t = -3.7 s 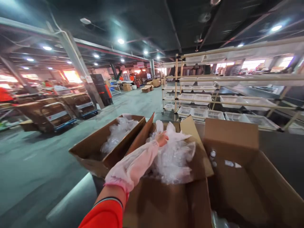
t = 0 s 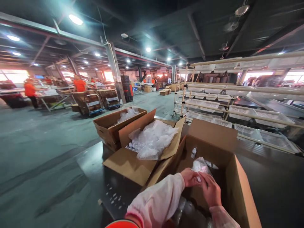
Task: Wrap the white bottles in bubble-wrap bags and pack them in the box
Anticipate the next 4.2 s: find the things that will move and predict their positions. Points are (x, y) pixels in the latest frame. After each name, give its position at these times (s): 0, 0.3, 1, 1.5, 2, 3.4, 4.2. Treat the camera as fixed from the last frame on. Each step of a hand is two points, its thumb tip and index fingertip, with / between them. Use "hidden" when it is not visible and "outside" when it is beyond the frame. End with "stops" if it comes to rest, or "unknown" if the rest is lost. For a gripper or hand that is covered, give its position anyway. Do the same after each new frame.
bubble-wrap bag: (201, 168) (200, 165) (189, 191) (196, 169) (197, 174) hidden hidden
small white bottle: (199, 174) (198, 167) (186, 200) (194, 182) (196, 187) hidden hidden
right hand: (201, 177)/(198, 173) (198, 178)/(194, 176) (197, 196)/(194, 192) (200, 192)/(198, 182) (201, 184)/(200, 178) (211, 180)/(210, 180) (207, 179)/(205, 180)

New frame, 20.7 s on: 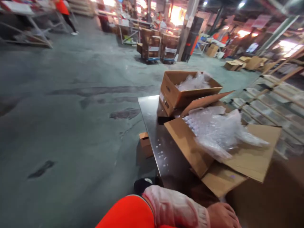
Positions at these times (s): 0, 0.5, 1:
open cardboard packing box: (266, 196) (266, 196) outside
left hand: outside (201, 166)/(204, 166) (205, 154)/(208, 148)

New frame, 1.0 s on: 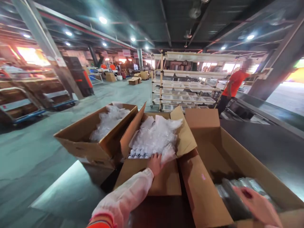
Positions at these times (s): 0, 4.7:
open cardboard packing box: (228, 174) (237, 175)
right hand: (233, 192)/(234, 194) (208, 179)/(207, 170)

